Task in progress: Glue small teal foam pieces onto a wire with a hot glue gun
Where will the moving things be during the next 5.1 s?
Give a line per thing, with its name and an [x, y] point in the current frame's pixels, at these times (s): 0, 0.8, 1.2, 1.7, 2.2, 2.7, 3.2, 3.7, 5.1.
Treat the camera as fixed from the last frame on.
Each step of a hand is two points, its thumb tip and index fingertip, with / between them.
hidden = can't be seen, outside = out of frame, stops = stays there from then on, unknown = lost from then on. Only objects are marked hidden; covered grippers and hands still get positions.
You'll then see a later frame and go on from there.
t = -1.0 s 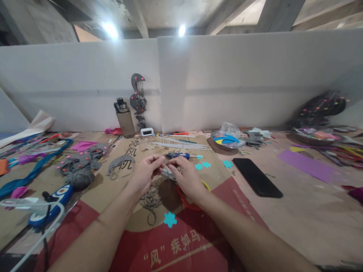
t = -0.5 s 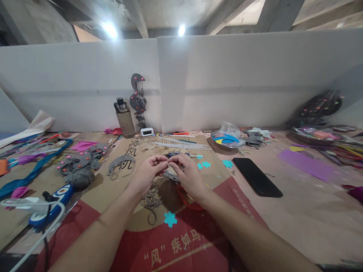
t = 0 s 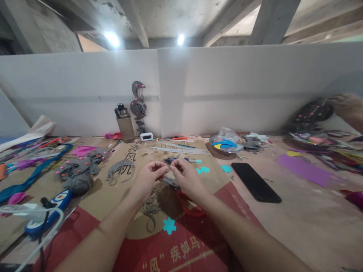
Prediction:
left hand: [168, 167]/[167, 167] [171, 170]/[167, 172] [169, 169]/[166, 174] [170, 168]/[168, 175] [171, 170]/[169, 175] [169, 172]/[166, 177] [171, 175]/[167, 179] [155, 164]/[156, 161] [169, 168]/[166, 164]
right hand: [173, 166]/[173, 170] [170, 168]/[171, 164] [168, 166]/[168, 165] [171, 166]/[167, 167] [172, 167]/[170, 171] [170, 171]/[167, 174] [173, 170]/[170, 171] [167, 181]/[165, 188] [169, 168]/[168, 162]

